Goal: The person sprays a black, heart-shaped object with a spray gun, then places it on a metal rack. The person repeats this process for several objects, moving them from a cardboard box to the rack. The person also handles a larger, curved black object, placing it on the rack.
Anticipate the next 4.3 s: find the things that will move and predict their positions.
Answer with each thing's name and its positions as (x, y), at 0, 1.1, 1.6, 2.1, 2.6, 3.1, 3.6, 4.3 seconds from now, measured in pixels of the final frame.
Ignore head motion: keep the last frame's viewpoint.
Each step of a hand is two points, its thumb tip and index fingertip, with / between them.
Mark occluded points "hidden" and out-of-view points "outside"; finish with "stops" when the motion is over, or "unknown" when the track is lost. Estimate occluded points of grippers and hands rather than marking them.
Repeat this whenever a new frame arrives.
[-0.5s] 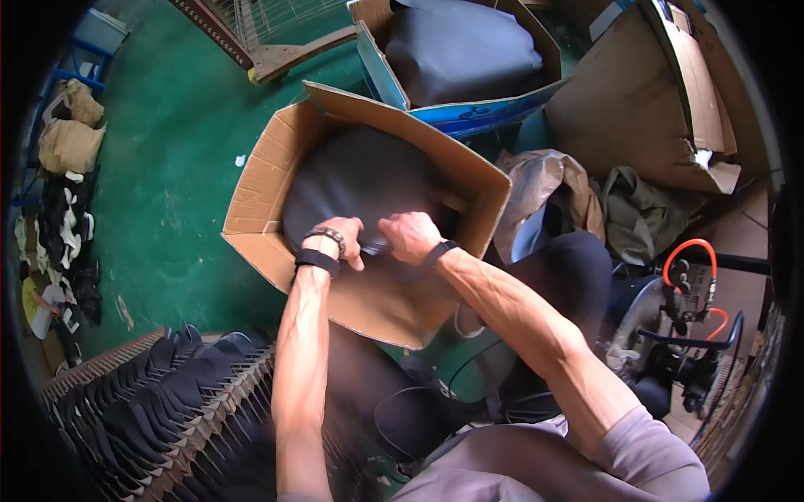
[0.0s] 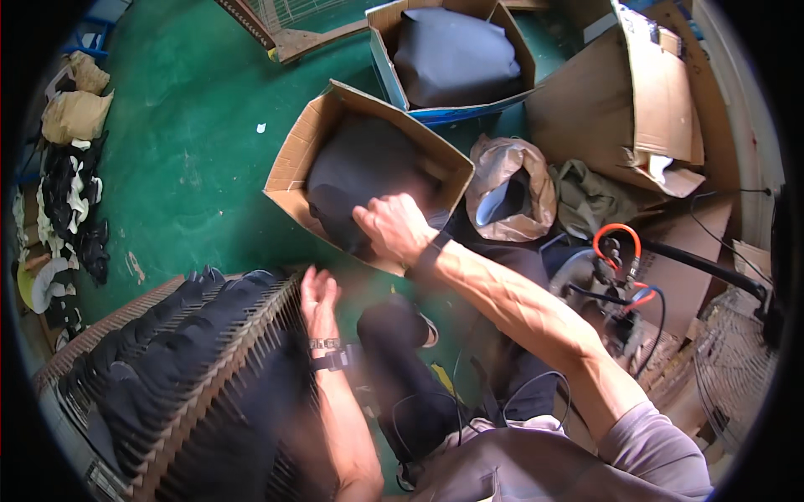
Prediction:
stack of black saddle-shaped covers: (371, 188) outside outside outside outside outside outside outside
left hand: (327, 281)/(313, 268) outside unknown

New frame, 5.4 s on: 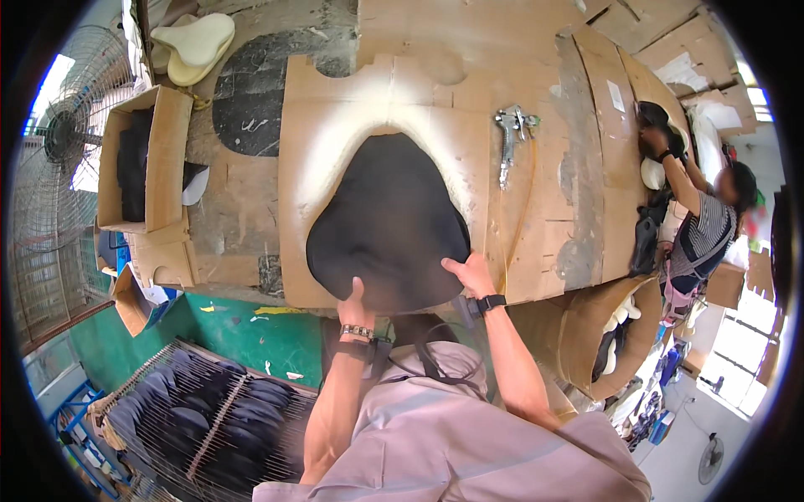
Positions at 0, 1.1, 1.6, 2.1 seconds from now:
left hand: (357, 278)/(354, 272) (374, 285)/(364, 274) (352, 283)/(312, 265) (354, 258)/(335, 248)
right hand: (445, 261)/(457, 263) (409, 166)/(407, 151) (405, 171)/(401, 159) (410, 178)/(406, 166)

